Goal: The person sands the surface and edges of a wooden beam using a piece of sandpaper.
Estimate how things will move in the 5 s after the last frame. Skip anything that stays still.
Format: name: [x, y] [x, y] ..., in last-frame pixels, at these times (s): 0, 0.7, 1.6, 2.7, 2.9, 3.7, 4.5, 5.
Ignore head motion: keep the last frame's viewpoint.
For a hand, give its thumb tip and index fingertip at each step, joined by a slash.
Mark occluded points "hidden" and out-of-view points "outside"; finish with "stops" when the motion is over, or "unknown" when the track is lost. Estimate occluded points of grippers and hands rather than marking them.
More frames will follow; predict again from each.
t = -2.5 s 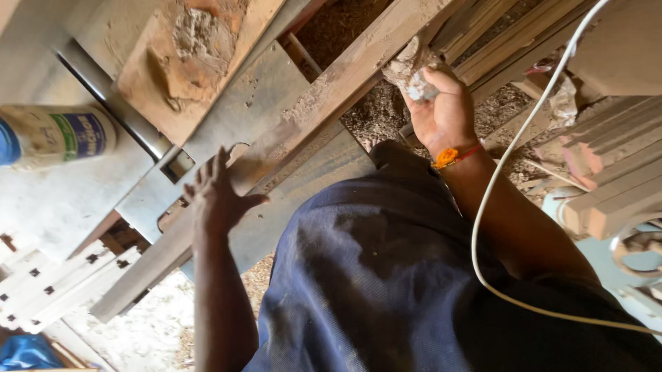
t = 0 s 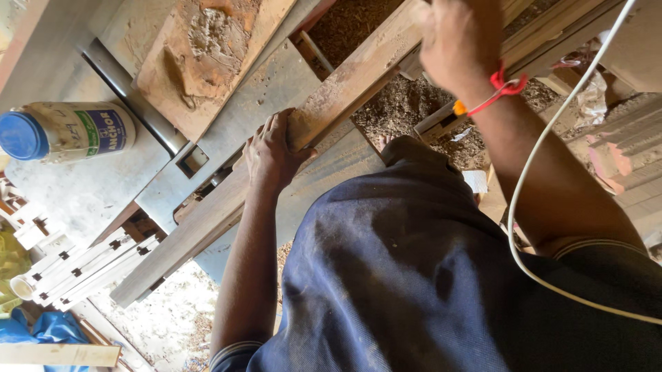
long wooden beam with mortises: [295, 131] [293, 130] [297, 119] [300, 118] [303, 116] [301, 116] [292, 139] [272, 163]
small flat scraper with brown putty: [424, 12] outside outside [473, 12] outside outside outside [402, 40]
right hand: [425, 21]/[426, 22] outside [461, 3]/outside outside outside outside outside/[429, 5] [422, 29]/[396, 44]

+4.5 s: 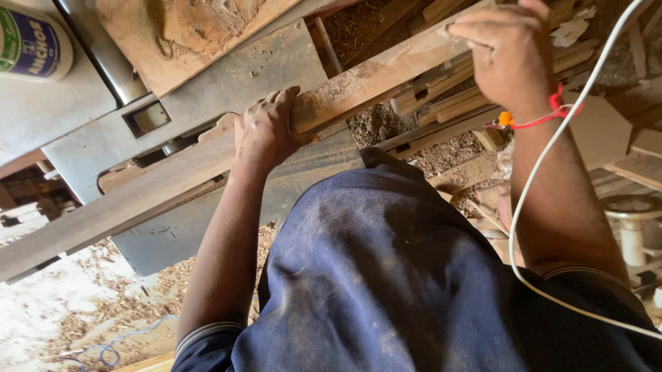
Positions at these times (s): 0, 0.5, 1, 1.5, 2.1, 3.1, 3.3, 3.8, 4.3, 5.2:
long wooden beam with mortises: [279, 122] [248, 142] [248, 151] [248, 155] stops
small flat scraper with brown putty: [460, 36] [425, 61] [393, 83] [410, 73] [436, 67] [467, 56] [459, 73] [498, 43] [498, 48] [497, 41]
left hand: [315, 141]/[293, 88] [318, 145]/[292, 85] [319, 148]/[295, 89] [320, 154]/[297, 98] [319, 157]/[293, 99] stops
right hand: [478, 31]/[456, 40] [445, 57]/[420, 63] [405, 82]/[389, 81] [433, 88]/[405, 78] [451, 77]/[426, 63] [487, 64]/[459, 63] [487, 77]/[458, 73] [527, 48]/[488, 49] [534, 53]/[496, 44] [518, 40]/[495, 25]

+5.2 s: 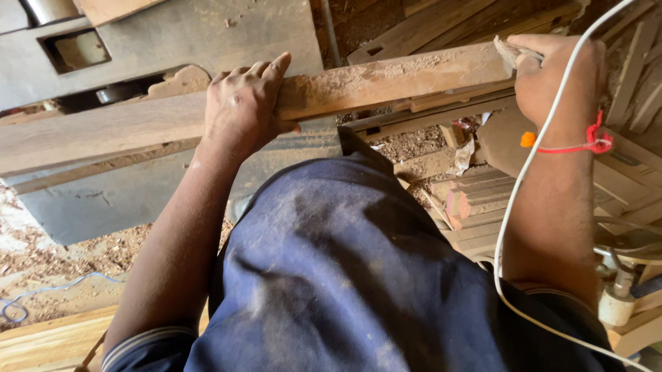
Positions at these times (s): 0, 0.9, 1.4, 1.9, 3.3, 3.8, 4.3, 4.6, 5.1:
long wooden beam with mortises: [212, 112] [215, 107] [204, 104] [136, 145] [133, 102] [86, 128] [86, 118] [78, 122] [106, 120]
small flat scraper with brown putty: [512, 55] [411, 60] [341, 90] [444, 54] [253, 164] [198, 142] [206, 127] [194, 140] [243, 198]
left hand: [298, 132]/[282, 52] [299, 131]/[284, 49] [291, 137]/[270, 19] [191, 171]/[143, 148] [163, 111]/[148, 73] [87, 173]/outside [95, 167]/outside [86, 169]/outside [85, 166]/outside
right hand: [531, 60]/[516, 38] [414, 70]/[411, 58] [345, 91]/[338, 88] [454, 62]/[450, 51] [244, 167]/[247, 138] [226, 165]/[194, 140] [231, 153]/[198, 134] [214, 158]/[194, 143] [242, 205]/[238, 184]

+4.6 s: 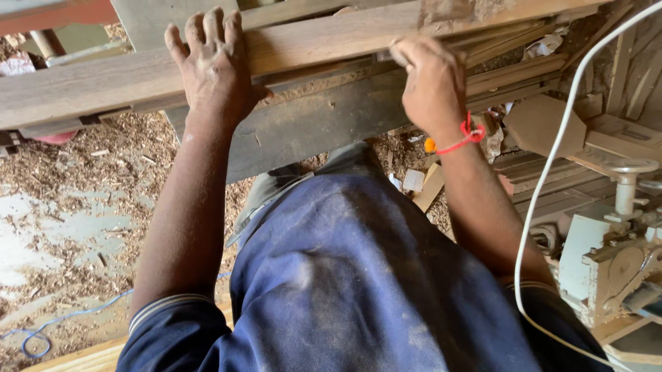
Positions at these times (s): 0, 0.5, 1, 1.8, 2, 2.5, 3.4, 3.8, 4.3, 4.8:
long wooden beam with mortises: [290, 46] [313, 45] [316, 46] [314, 38] [317, 42] [307, 56] [236, 70] [236, 65] [232, 71] [238, 71]
small flat scraper with brown putty: [397, 54] [419, 111] [426, 114] [427, 73] [416, 68] [208, 86] [53, 121] [35, 127] [90, 125] [137, 116]
left hand: [270, 98]/[232, 11] [269, 96]/[236, 13] [12, 55]/outside outside [2, 129]/outside [92, 127]/[39, 107] [159, 134]/[70, 93] [159, 130]/[71, 92] [166, 134]/[73, 93] [162, 138]/[73, 93]
right hand: [410, 69]/[396, 57] [420, 116]/[413, 101] [431, 116]/[423, 98] [437, 79]/[427, 59] [422, 74]/[409, 50] [221, 89]/[193, 75] [89, 123]/[55, 123] [60, 132]/[39, 130] [107, 122]/[80, 121] [142, 105]/[115, 102]

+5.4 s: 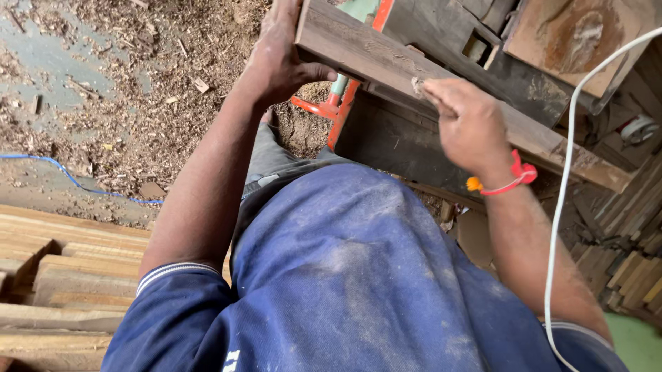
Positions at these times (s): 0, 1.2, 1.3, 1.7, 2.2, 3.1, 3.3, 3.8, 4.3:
long wooden beam with mortises: [476, 112] [482, 119] [481, 114] [467, 99] [487, 121] [471, 128] [463, 124] [446, 96] [437, 114]
small flat scraper with brown putty: [426, 94] [403, 61] [350, 43] [364, 76] [473, 131] [451, 144] [456, 157] [446, 164] [458, 168]
left hand: [335, 84]/outside [330, 87]/outside [331, 87]/outside [329, 91]/outside [335, 92]/outside [345, 75]/outside [340, 69]/outside [316, 23]/outside [307, 86]/[262, 12]
right hand: [444, 95]/[431, 75] [419, 65]/[394, 52] [371, 51]/[344, 38] [387, 81]/[356, 69] [493, 137]/[466, 123] [459, 150]/[451, 142] [459, 163]/[456, 150] [446, 171]/[445, 159] [460, 175]/[460, 159]

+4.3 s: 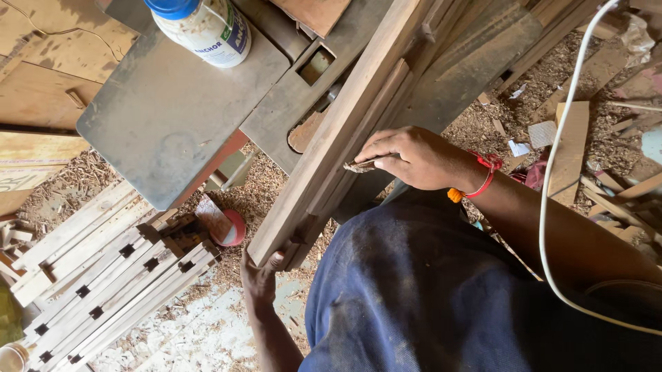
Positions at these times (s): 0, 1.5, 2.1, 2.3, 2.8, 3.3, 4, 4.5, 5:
long wooden beam with mortises: [367, 77] [360, 53] [345, 90] [342, 100] [349, 105] [357, 110] [343, 134] [329, 144] [317, 149]
small flat scraper with brown putty: [369, 163] [392, 144] [431, 70] [457, 32] outside [349, 26] [299, 112] [302, 134] [298, 130]
left hand: [277, 255]/[251, 237] [222, 228]/[236, 225] [212, 220]/[200, 232] [216, 229]/[201, 242] [230, 265]/[218, 279] [222, 266]/[213, 280] [227, 263]/[215, 274] [229, 262]/[219, 270] [226, 261]/[218, 269]
right hand: [378, 163]/[360, 159] [394, 150]/[380, 144] [432, 74]/[419, 70] [462, 36]/[449, 26] outside [360, 11]/[345, 16] [307, 105]/[293, 108] [322, 140]/[294, 137] [316, 137]/[293, 135]

